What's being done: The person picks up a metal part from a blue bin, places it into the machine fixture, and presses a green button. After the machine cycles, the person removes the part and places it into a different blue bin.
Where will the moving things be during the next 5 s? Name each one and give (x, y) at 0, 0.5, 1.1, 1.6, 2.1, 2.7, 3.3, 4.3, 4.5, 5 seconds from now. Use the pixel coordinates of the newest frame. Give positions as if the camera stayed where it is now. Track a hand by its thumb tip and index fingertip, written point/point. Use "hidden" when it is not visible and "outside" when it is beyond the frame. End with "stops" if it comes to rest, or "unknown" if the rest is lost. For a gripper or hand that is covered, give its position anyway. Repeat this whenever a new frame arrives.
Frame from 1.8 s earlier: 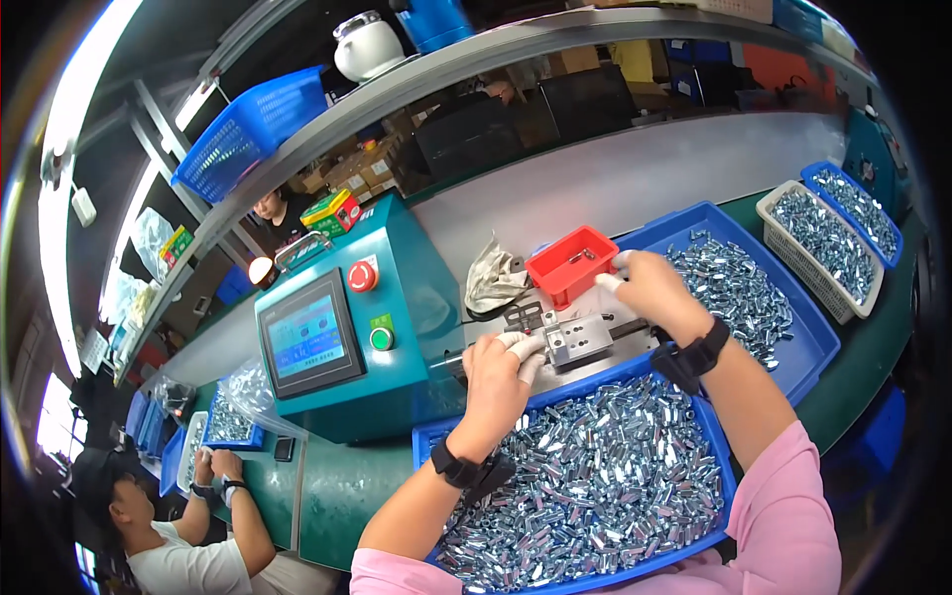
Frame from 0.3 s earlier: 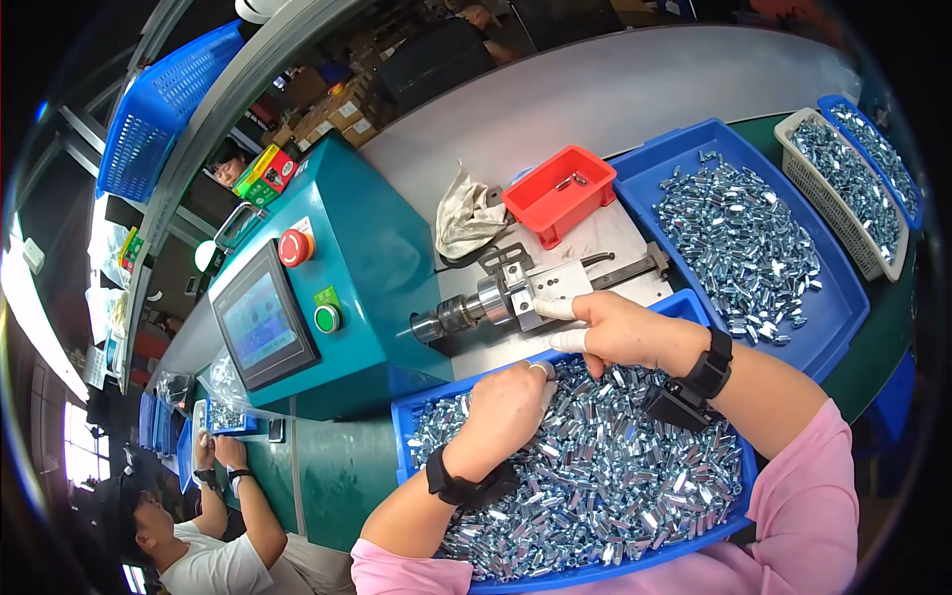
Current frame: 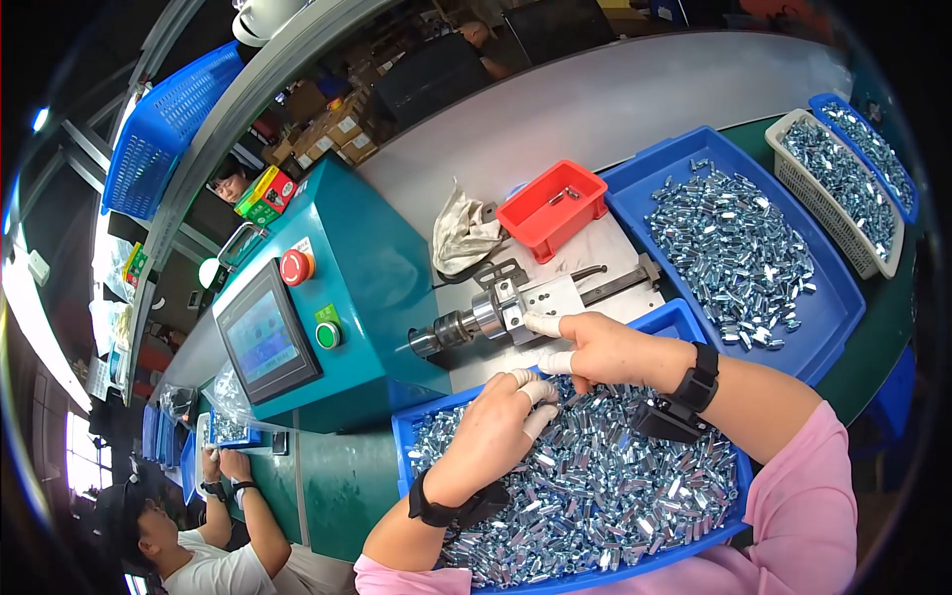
sliding metal fixture block: (547, 303) (555, 338) (555, 338) (606, 305) (593, 304) (545, 304) (544, 305) (568, 301) (568, 301) (559, 302)
small silver metal part: (556, 402) (538, 388) (536, 361) (523, 292) (527, 298) hidden hidden hidden hidden hidden
small silver metal part: hidden hidden hidden hidden hidden (564, 394) (567, 390) (532, 345) (532, 313) (530, 287)
left hand: (553, 408)/(552, 392) (533, 399)/(528, 387) (530, 369)/(529, 352) (509, 294)/(512, 281) (514, 291)/(510, 272) (560, 405)/(561, 387) (556, 401)/(554, 392) (528, 358)/(525, 339) (527, 322)/(525, 304) (528, 296)/(524, 284)
right hand: (545, 363)/(527, 335) (540, 316)/(553, 308) (683, 229)/(694, 227) (564, 278)/(574, 268) (564, 296)/(569, 289) (555, 359)/(531, 334) (562, 359)/(531, 332) (664, 218)/(686, 215) (667, 234)/(686, 226) (566, 282)/(567, 275)

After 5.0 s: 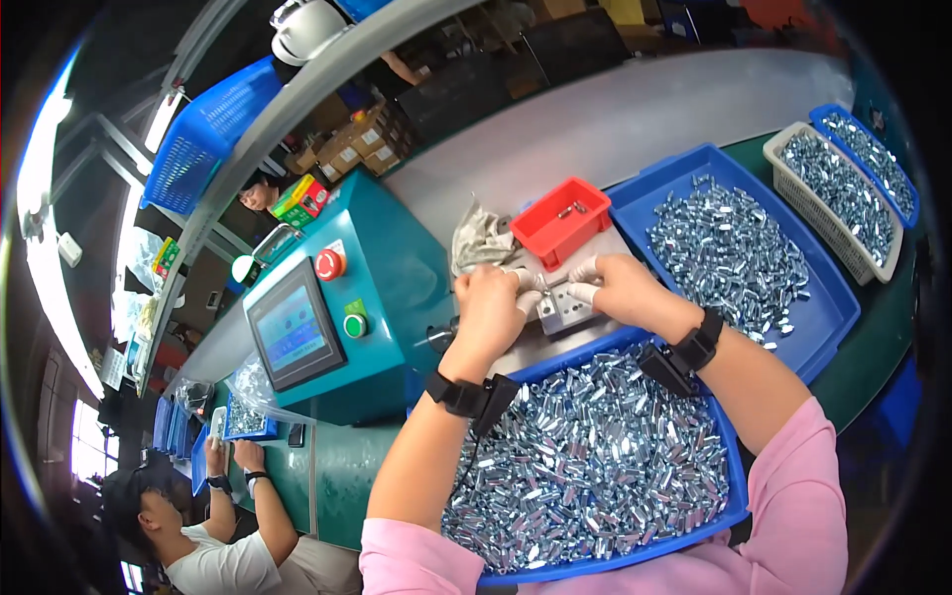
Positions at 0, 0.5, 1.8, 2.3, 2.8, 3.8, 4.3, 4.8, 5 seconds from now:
small silver metal part: hidden (568, 402) (378, 321) (388, 332) (390, 326) (473, 353) (478, 349) (483, 346) (487, 342)
left hand: (538, 302)/(535, 291) (574, 415)/(572, 394) (379, 328)/(368, 320) (392, 334)/(376, 327) (399, 328)/(382, 320) (482, 360)/(478, 340) (475, 357)/(482, 338) (485, 360)/(480, 341) (493, 354)/(485, 335)
right hand: (572, 290)/(574, 285) (558, 363)/(543, 337) (564, 307)/(564, 305) (537, 281)/(566, 263) (550, 293)/(576, 279) (558, 369)/(545, 327) (559, 393)/(547, 328) (560, 362)/(551, 323) (560, 321)/(561, 311)

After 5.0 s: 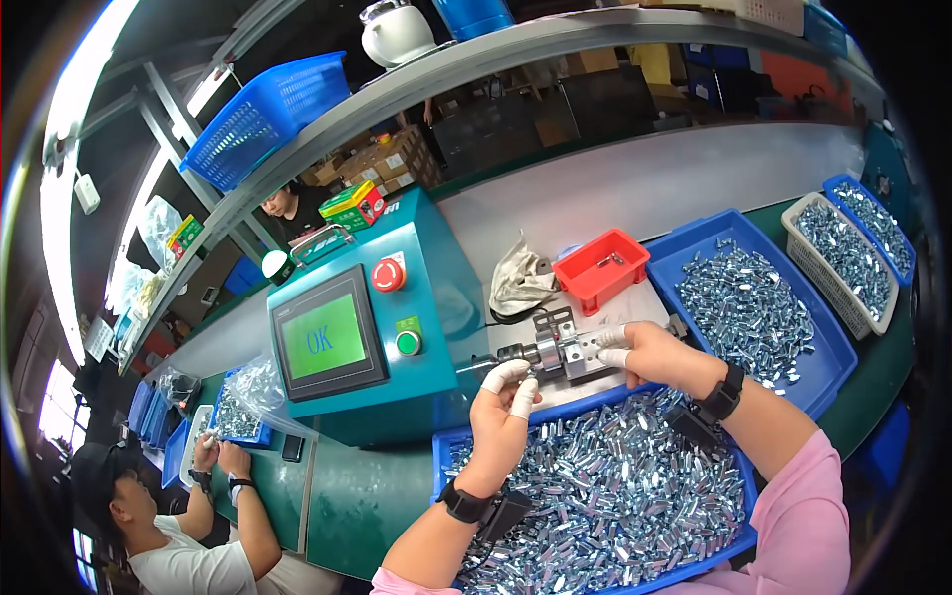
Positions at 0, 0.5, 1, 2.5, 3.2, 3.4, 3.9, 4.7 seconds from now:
sliding metal fixture block: (591, 354) (606, 347) (606, 347) (590, 346) (588, 345) (583, 353) (606, 343) (607, 349)
small silver metal part: (528, 373) (538, 371) (551, 371) hidden hidden hidden hidden hidden
small silver metal part: hidden hidden hidden (614, 454) (568, 393) (512, 354) (520, 353) (580, 335)
left hand: (533, 385)/(526, 365) (544, 381)/(538, 364) (550, 380)/(544, 363) (609, 463)/(610, 444) (574, 410)/(571, 390) (515, 366)/(507, 344) (521, 363)/(512, 340) (575, 343)/(578, 328)
right hand: (597, 358)/(594, 350) (636, 294)/(659, 292) (630, 300)/(646, 288) (588, 389)/(568, 363) (591, 385)/(573, 361) (598, 358)/(600, 357) (635, 295)/(657, 294) (623, 327)/(621, 321)

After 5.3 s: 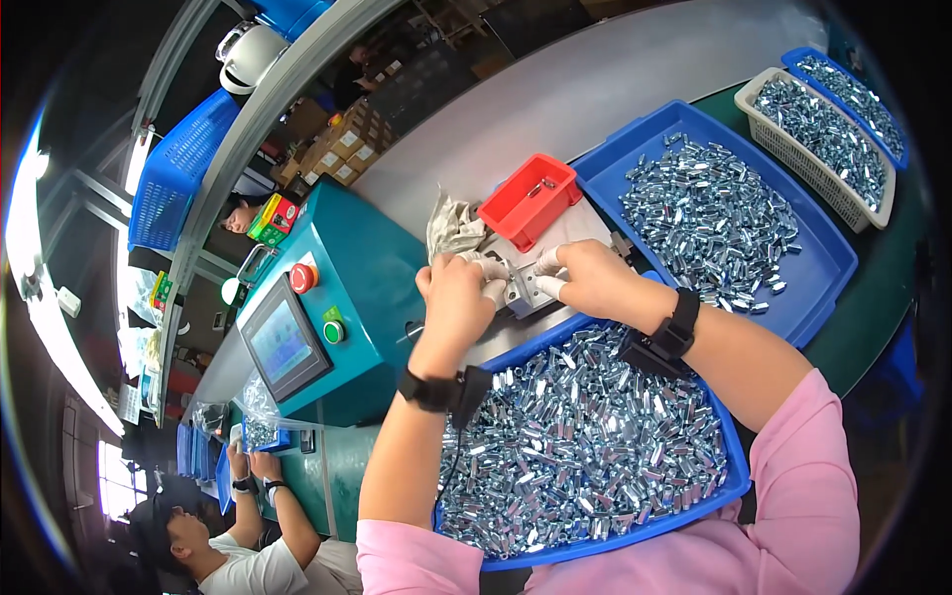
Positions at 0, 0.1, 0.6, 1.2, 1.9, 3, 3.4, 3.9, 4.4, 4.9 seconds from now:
sliding metal fixture block: (530, 287) (534, 285) (509, 290) (496, 283) (497, 302) (497, 302) (539, 282) (532, 279) (513, 280) (506, 282)
small silver metal part: hidden hidden hidden (572, 401) (529, 376) (503, 276) (501, 278) hidden hidden hidden
left hand: (504, 285)/(504, 274) (524, 314)/(525, 302) (562, 404)/(566, 386) (566, 409)/(578, 389) (533, 392)/(537, 370) (501, 293)/(501, 278) (492, 288)/(493, 279) (552, 336)/(547, 324) (554, 402)/(560, 385) (569, 419)/(569, 405)
right hand: (545, 284)/(543, 274) (545, 290)/(543, 278) (540, 354)/(517, 310) (541, 364)/(515, 314) (516, 297)/(537, 290) (538, 261)/(541, 243) (531, 262)/(532, 243) (534, 282)/(539, 275) (529, 332)/(514, 315) (527, 331)/(510, 316)

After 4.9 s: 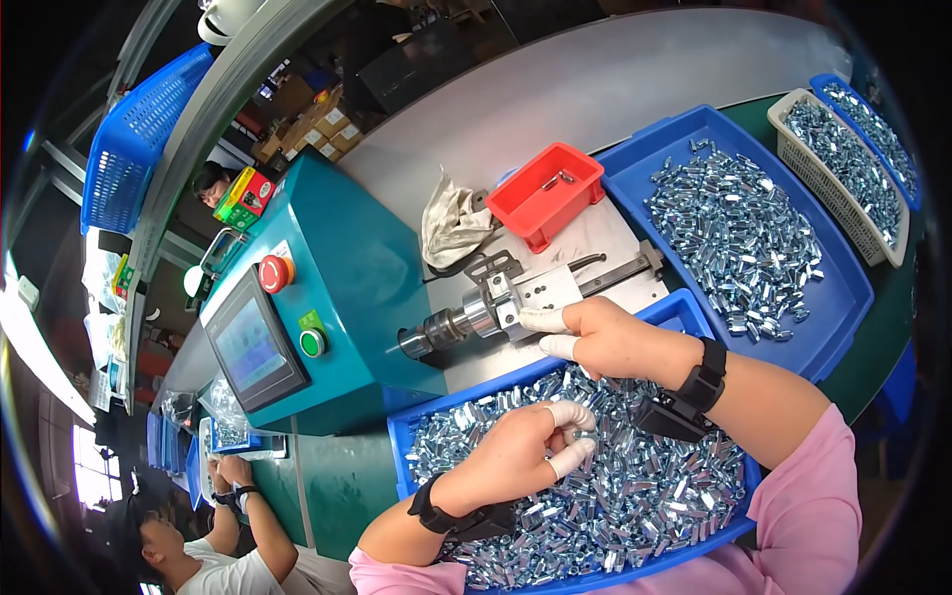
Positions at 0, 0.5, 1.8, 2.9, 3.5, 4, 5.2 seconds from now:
sliding metal fixture block: (540, 296) (524, 323) (566, 299) (567, 290) (551, 303) (543, 300) (556, 293)
small silver metal part: (583, 434) (553, 374) (531, 338) hidden hidden hidden hidden
left hand: (587, 449)/(586, 432) (549, 387)/(556, 366) (528, 349)/(530, 327) (541, 324)/(536, 305) (572, 408)/(564, 391) (573, 427)/(581, 406) (577, 404)/(583, 384)
right hand: (542, 347)/(520, 326) (558, 304)/(552, 294) (564, 233)/(573, 230) (560, 265)/(561, 257) (548, 343)/(535, 318) (552, 364)/(531, 318) (524, 290)/(561, 269)

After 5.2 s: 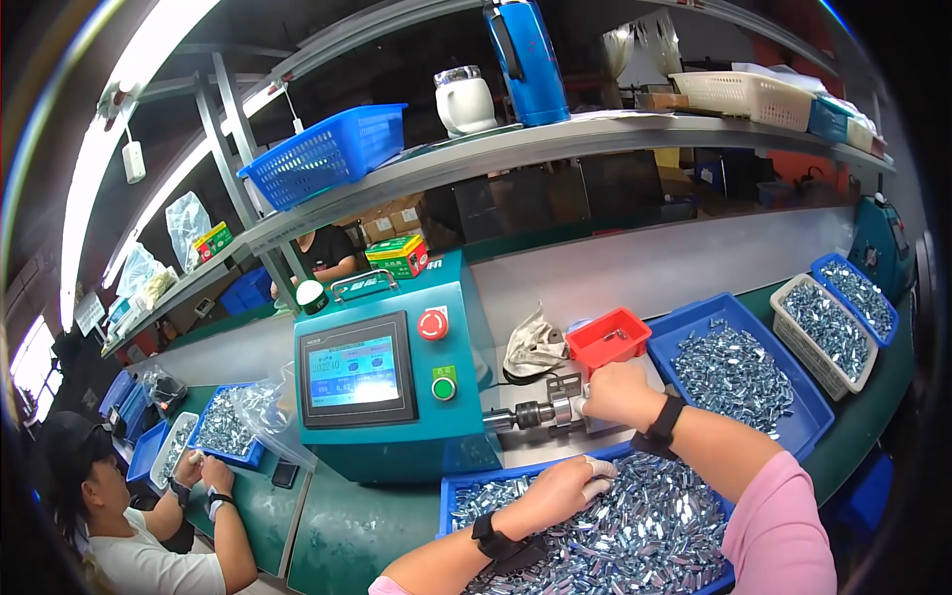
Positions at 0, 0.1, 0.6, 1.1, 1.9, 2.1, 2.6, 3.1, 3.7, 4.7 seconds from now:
sliding metal fixture block: (591, 409) (591, 409) (591, 409) (591, 409) (599, 411) (598, 406) (605, 414) (597, 411) (598, 412) (611, 407)
small silver metal part: (610, 477) (610, 476) (603, 476) (587, 392) (584, 395) hidden hidden hidden hidden hidden
small silver metal part: hidden hidden hidden hidden hidden hidden hidden (617, 485) (616, 478) (598, 443)
left hand: (609, 485)/(613, 472) (607, 483)/(611, 470) (602, 484)/(607, 471) (581, 401)/(578, 392) (578, 392)/(570, 380) (595, 482)/(591, 466) (603, 494)/(599, 484) (624, 495)/(616, 487) (618, 488)/(615, 470) (596, 449)/(598, 433)
right hand: (580, 404)/(606, 396) (596, 386)/(618, 381) (666, 364)/(677, 361) (619, 376)/(616, 368) (612, 392)/(610, 385) (607, 397)/(603, 391) (604, 442)/(593, 430) (600, 454)/(583, 425) (606, 433)/(592, 417) (706, 372)/(719, 366)

